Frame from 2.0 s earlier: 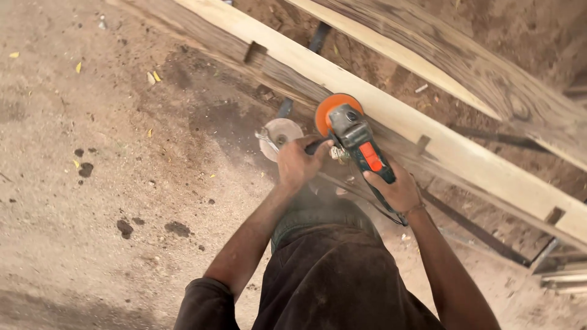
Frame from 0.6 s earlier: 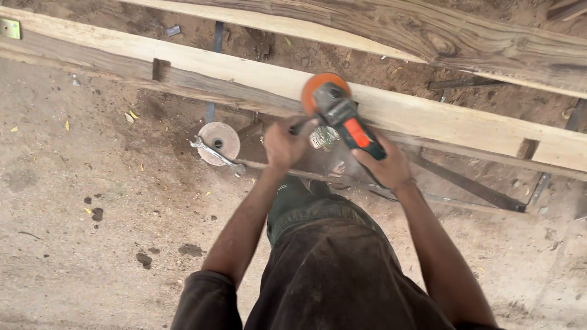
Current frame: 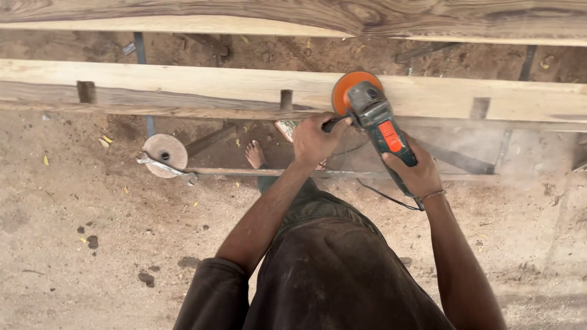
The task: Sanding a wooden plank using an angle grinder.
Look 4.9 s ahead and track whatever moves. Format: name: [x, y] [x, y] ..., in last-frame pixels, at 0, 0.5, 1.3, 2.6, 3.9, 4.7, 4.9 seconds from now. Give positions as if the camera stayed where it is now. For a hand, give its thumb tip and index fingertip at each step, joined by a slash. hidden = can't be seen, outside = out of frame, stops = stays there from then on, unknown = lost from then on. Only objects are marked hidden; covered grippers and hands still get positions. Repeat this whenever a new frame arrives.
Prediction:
angle grinder with orange disc: [376, 117] [419, 135] [290, 128] [443, 134] outside outside outside
left hand: [350, 123]/[339, 120] [397, 125]/[385, 114] [265, 138]/[260, 134] [422, 141]/[408, 134] [565, 121]/[545, 120] outside outside
right hand: [384, 157]/[397, 133] [415, 165]/[422, 152] [305, 166]/[317, 136] [454, 173]/[462, 146] outside outside outside

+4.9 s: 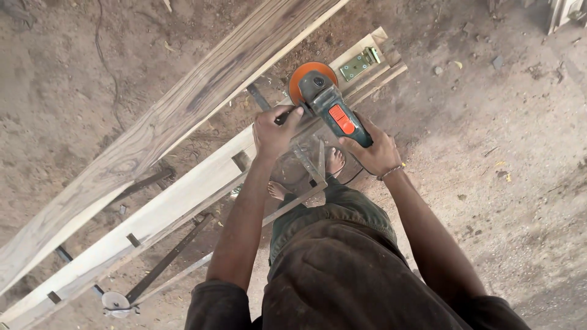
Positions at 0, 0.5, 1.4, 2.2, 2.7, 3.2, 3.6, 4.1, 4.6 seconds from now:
angle grinder with orange disc: [330, 105] [345, 117] [249, 192] [229, 207] [262, 175] [284, 180] [172, 241] [103, 289] [137, 284]
left hand: [299, 112]/[296, 111] [318, 123]/[310, 120] [233, 204]/[230, 199] [213, 224]/[212, 220] [244, 191]/[244, 186] [260, 189]/[257, 182] [157, 251]/[159, 245] [90, 303]/[95, 296] [119, 290]/[128, 277]
right hand: [341, 141]/[357, 114] [357, 156]/[371, 129] [270, 221]/[277, 190] [252, 232]/[259, 197] [286, 204]/[289, 173] [302, 206]/[307, 181] [190, 261]/[192, 239] [122, 304]/[128, 279] [148, 305]/[163, 281]

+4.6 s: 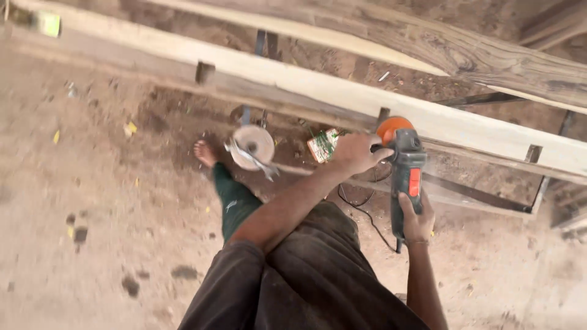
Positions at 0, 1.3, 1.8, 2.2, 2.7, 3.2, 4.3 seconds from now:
angle grinder with orange disc: [406, 165] [62, 30] [97, 38] [171, 73] [68, 63] [101, 76] [248, 136]
left hand: [389, 154]/[378, 146] [28, 41]/[41, 46] [66, 48]/[74, 51] [135, 72]/[141, 72] [43, 78]/[49, 79] [67, 83]/[66, 82] [179, 88]/[193, 93]
right hand: [399, 194]/[411, 183] [84, 66]/[100, 39] [115, 74]/[134, 47] [181, 114]/[204, 92] [79, 94]/[102, 68] [121, 115]/[141, 88] [222, 170]/[239, 161]

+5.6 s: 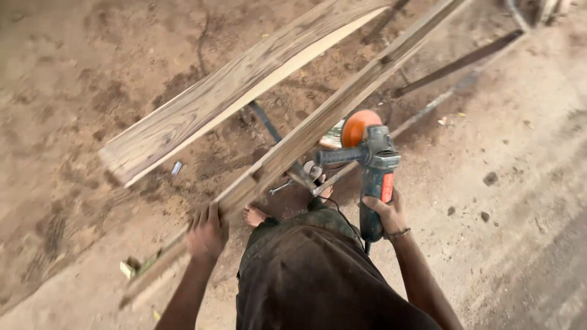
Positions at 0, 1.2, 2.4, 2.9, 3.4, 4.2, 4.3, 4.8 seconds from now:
angle grinder with orange disc: [376, 165] [280, 186] [136, 266] [221, 215] [304, 166] [327, 148] [298, 166] [352, 133]
notched wooden plank with metal brackets: [367, 81] [381, 70] stops
left hand: [226, 219]/[216, 204] [245, 224]/[245, 228] [128, 301]/[132, 297] [205, 245]/[197, 242] [286, 190]/[281, 189] [312, 169]/[302, 166] [283, 190]/[276, 186] [335, 152]/[325, 152]
right hand: [366, 202]/[370, 190] [307, 192]/[311, 186] [175, 271]/[174, 252] [256, 231]/[251, 208] [331, 190]/[325, 167] [356, 170]/[350, 147] [331, 187]/[318, 158] [387, 159]/[375, 132]

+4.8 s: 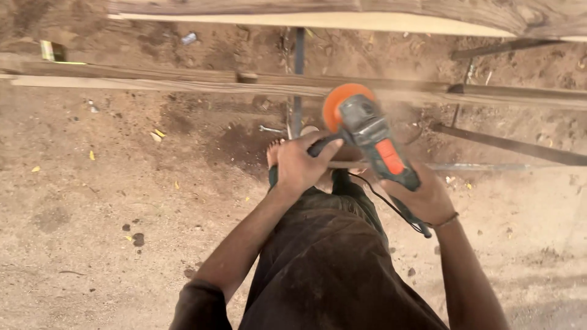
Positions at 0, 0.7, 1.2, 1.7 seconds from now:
angle grinder with orange disc: [371, 136] [565, 149] [503, 138] outside
left hand: [338, 142]/[329, 133] [542, 148]/[522, 139] [477, 148]/[463, 139] outside
right hand: [382, 186]/[392, 151] [563, 194]/[568, 159] [520, 183]/[525, 144] outside

